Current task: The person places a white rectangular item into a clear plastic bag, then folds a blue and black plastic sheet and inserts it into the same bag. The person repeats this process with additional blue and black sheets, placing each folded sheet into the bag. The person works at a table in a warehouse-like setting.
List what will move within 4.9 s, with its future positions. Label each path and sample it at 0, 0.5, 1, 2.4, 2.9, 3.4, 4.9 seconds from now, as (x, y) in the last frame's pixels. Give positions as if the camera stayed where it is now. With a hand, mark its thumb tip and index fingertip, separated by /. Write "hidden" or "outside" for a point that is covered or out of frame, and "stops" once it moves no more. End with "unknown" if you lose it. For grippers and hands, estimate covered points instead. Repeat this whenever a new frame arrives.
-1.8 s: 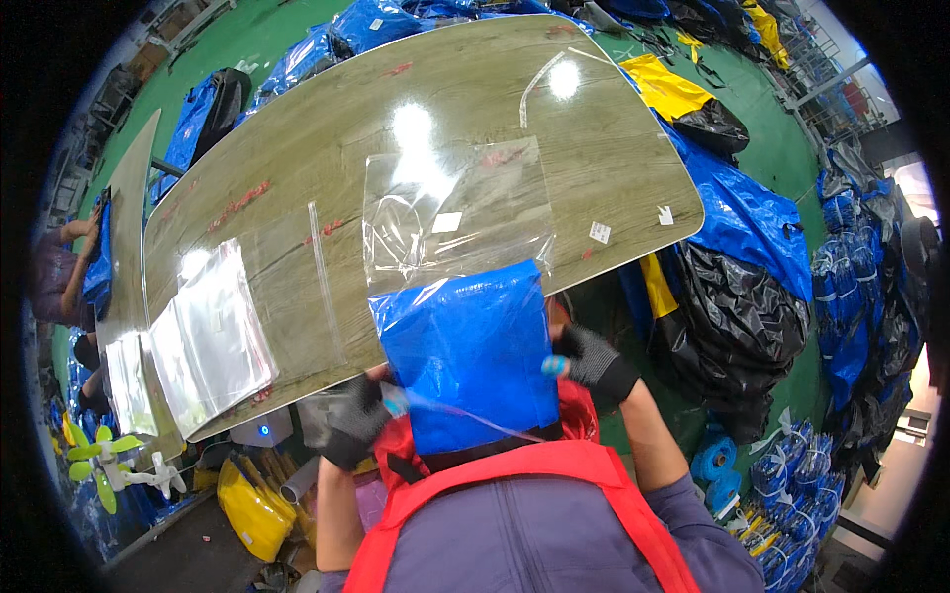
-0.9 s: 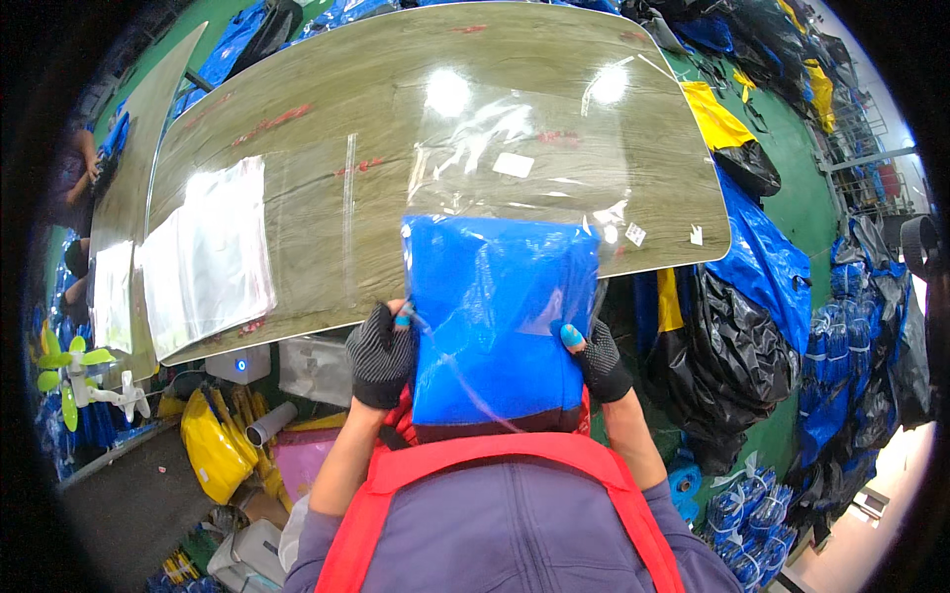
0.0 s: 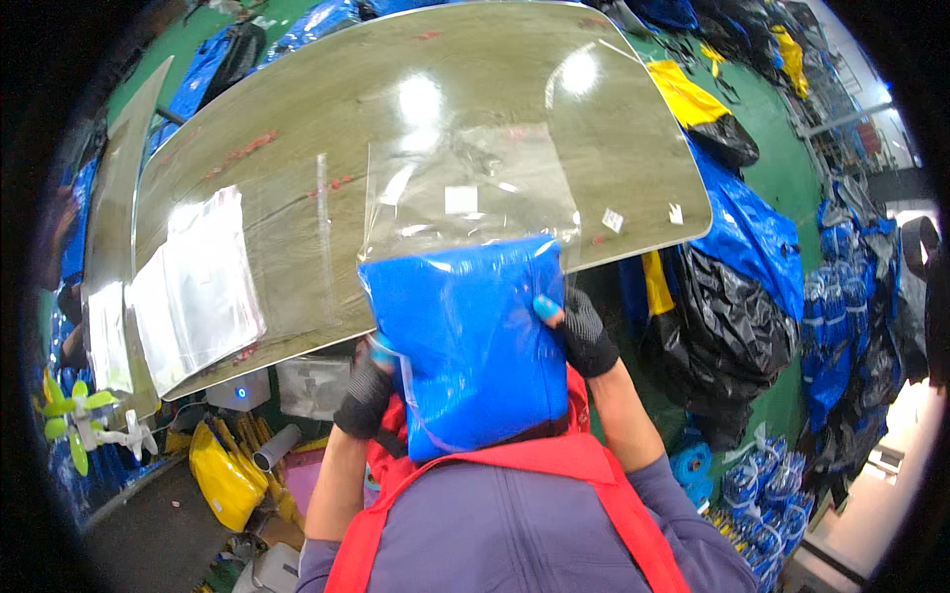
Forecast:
folded blue and black plastic sheet: (472, 344) (477, 349) (469, 337) (473, 351) (458, 341) (492, 339) (470, 349)
clear plastic bag with white label: (468, 274) (466, 278) (468, 276) (467, 269) (455, 266) (493, 280) (460, 284)
left hand: (385, 332)/(406, 321) (391, 353)/(400, 350) (440, 408)/(429, 374) (402, 286)/(398, 271) (408, 425)/(407, 354) (475, 407)/(437, 354) (432, 404)/(418, 336)
right hand: (541, 301)/(521, 290) (534, 298)/(524, 276) (518, 374)/(515, 350) (530, 378)/(513, 353) (533, 356)/(517, 334) (537, 346)/(544, 316) (546, 337)/(520, 305)

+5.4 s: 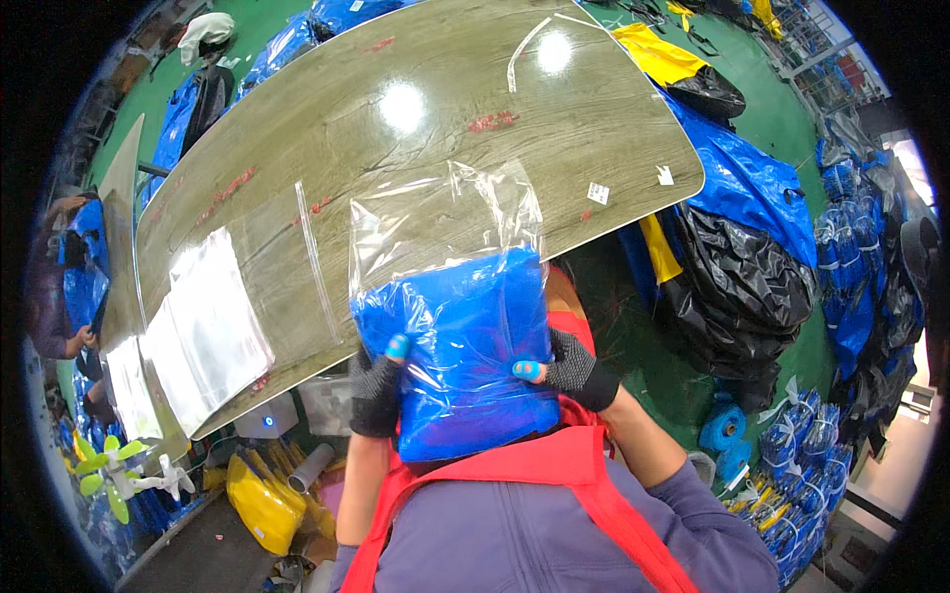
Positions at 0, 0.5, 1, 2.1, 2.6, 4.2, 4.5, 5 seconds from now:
folded blue and black plastic sheet: (463, 353) (453, 359) (465, 354) (442, 319) (448, 359) (428, 350) (390, 313) (489, 293)
clear plastic bag with white label: (453, 296) (445, 318) (461, 336) (451, 364) (454, 386) (415, 310) (375, 256) (483, 250)
left hand: (400, 355)/(398, 332) (388, 355)/(390, 336) (402, 352)/(397, 329) (363, 307)/(351, 275) (407, 345)/(387, 297) (279, 224)/(295, 235) (236, 140)/(233, 132) (314, 146)/(348, 138)
right hand: (514, 347)/(501, 309) (505, 334)/(506, 307) (507, 332)/(501, 311) (491, 301)/(497, 221) (454, 353)/(453, 253) (468, 160)/(470, 157) (439, 176)/(465, 55) (617, 176)/(558, 143)

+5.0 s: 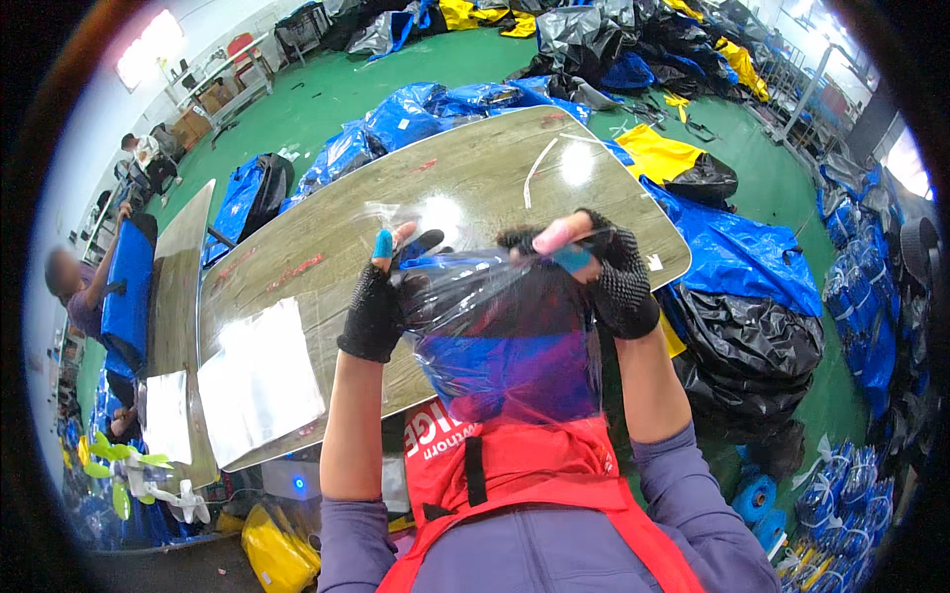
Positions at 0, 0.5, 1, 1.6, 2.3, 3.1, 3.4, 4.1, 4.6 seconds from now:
folded blue and black plastic sheet: (502, 341) (484, 390) (474, 383) (469, 373) (485, 383) (452, 107) hidden hidden hidden
clear plastic bag with white label: (497, 311) (478, 353) (465, 363) (464, 355) (484, 376) (452, 104) hidden hidden hidden
blue and black plastic sheet with straps: (747, 296) (747, 296) (747, 296) (747, 296) (747, 296) (758, 281) (733, 208) (458, 312) (474, 291)
thin adhesive backing strip: hidden hidden (392, 278) (503, 216) (483, 284) hidden hidden hidden hidden
left hand: (389, 238)/(409, 237) (383, 277)/(391, 287) (377, 280)/(395, 275) (360, 279)/(386, 276) (376, 380)/(398, 360) (400, 248)/(422, 242) (407, 235)/(441, 235) (290, 337)/(287, 328) (318, 327)/(304, 291)
right hand: (565, 249)/(536, 236) (537, 242)/(531, 243) (406, 275)/(392, 265) (577, 120)/(578, 113) (554, 320)/(544, 306) (714, 259)/(720, 264) (651, 363)/(645, 357) (589, 243)/(603, 232) (641, 195)/(644, 203)

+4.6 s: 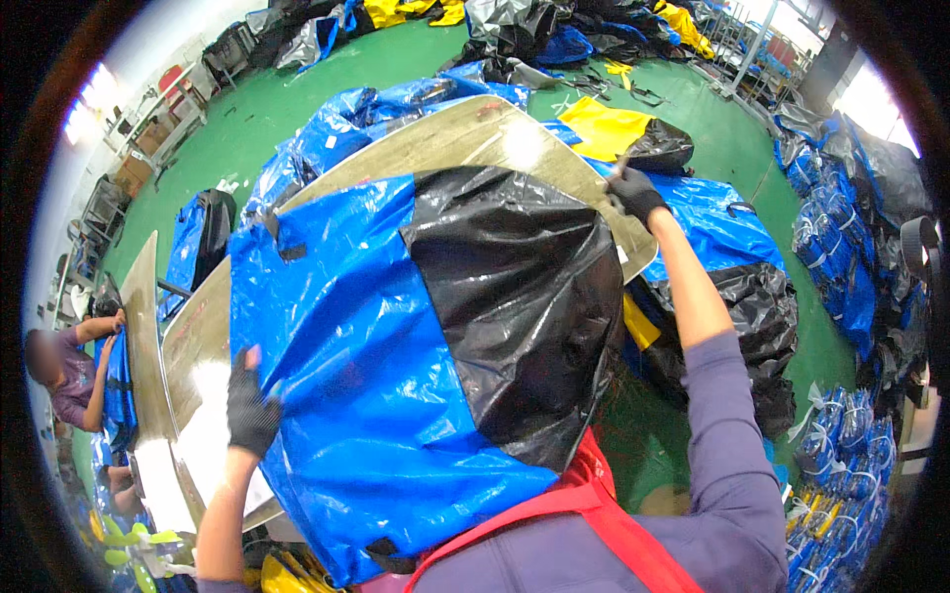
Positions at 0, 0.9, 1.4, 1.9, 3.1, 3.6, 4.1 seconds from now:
blue and black plastic sheet with straps: (423, 341) (450, 338) (409, 365) (418, 364) (411, 274) (449, 331) (470, 351)
left hand: (278, 384)/(256, 351) (515, 344)/(519, 298) (353, 466)/(320, 452) (314, 525)/(286, 512) (242, 290)/(218, 288) (443, 342)/(444, 315) (377, 356)/(357, 322)
right hand: (595, 182)/(599, 190) (675, 380)/(678, 393) (495, 308)/(479, 254) (533, 306)/(510, 256) (494, 223)/(491, 187) (503, 297)/(487, 290) (529, 265)/(509, 222)

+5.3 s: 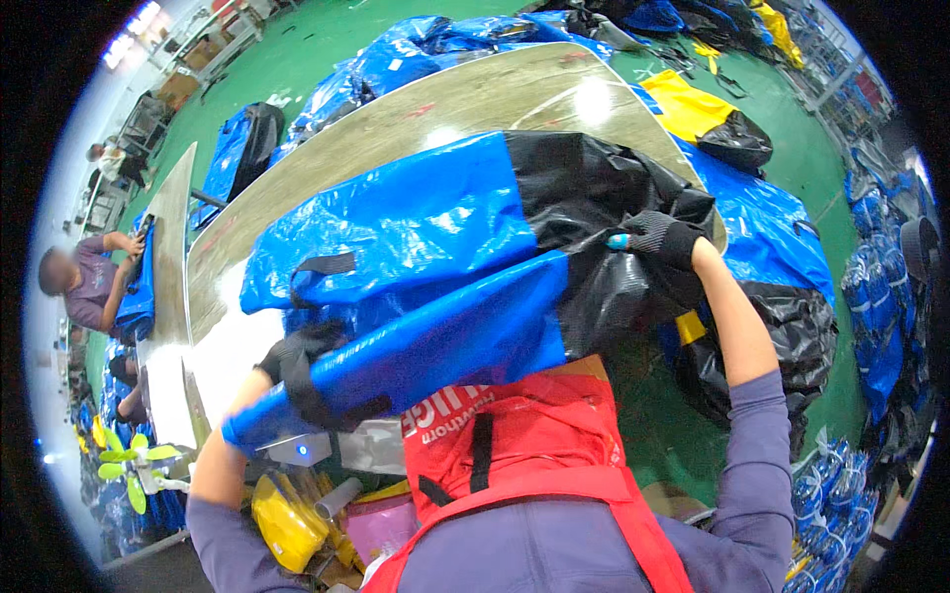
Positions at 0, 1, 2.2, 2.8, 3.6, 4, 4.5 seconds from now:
blue and black plastic sheet with straps: (482, 267) (479, 264) (534, 270) (503, 268) (510, 272) (520, 278) (500, 275)
left hand: (340, 369)/(343, 321) (270, 302)/(264, 279) (538, 291)/(553, 239) (337, 359)/(339, 323) (539, 285)/(531, 219) (583, 309)/(577, 241) (610, 285)/(608, 235)
right hand: (612, 242)/(620, 243) (624, 236)/(628, 234) (609, 330)/(608, 317) (563, 191)/(578, 185) (569, 194)/(582, 188) (663, 200)/(677, 205) (619, 264)/(638, 218)

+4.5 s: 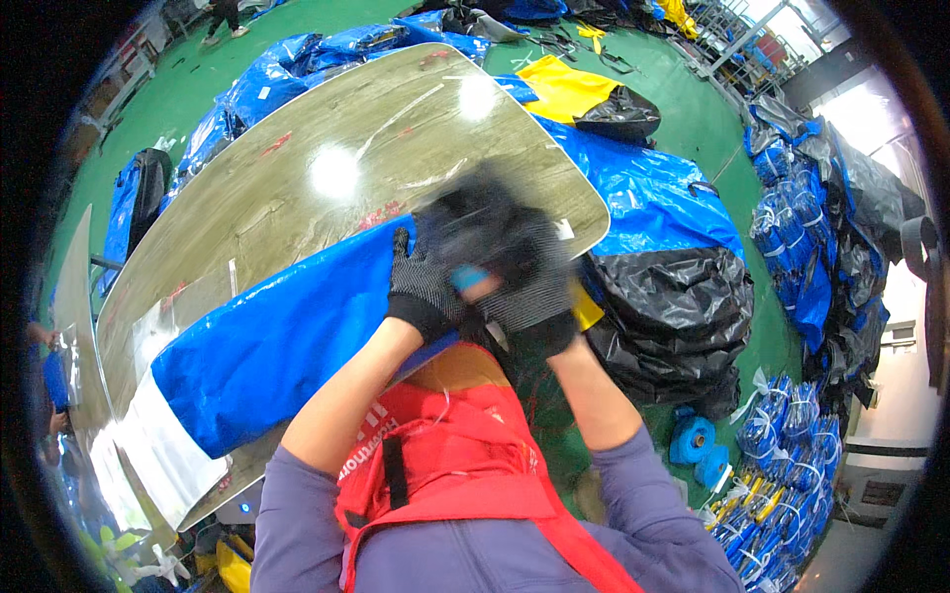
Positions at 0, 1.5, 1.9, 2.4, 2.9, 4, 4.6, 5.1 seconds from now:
blue and black plastic sheet with straps: (364, 304) (311, 328) (367, 294) (379, 292) (390, 296) (417, 322) (352, 416) (341, 438)
clear plastic bag with white label: (193, 304) (193, 304) (193, 304) (193, 304) (193, 304) (241, 368) (229, 375) (241, 348)
left hand: (482, 290)/(473, 239) (197, 410)/(200, 390) (377, 345)/(358, 272) (419, 328)/(431, 275) (385, 250)/(398, 211) (332, 370)/(315, 335) (290, 375)/(287, 362) (291, 408)/(281, 390)
right hand: (484, 269)/(497, 217) (302, 359)/(287, 330) (343, 356)/(320, 333) (352, 398)/(325, 375) (392, 299)/(403, 228) (471, 305)/(460, 275) (387, 397)/(386, 349) (348, 308)/(347, 310)

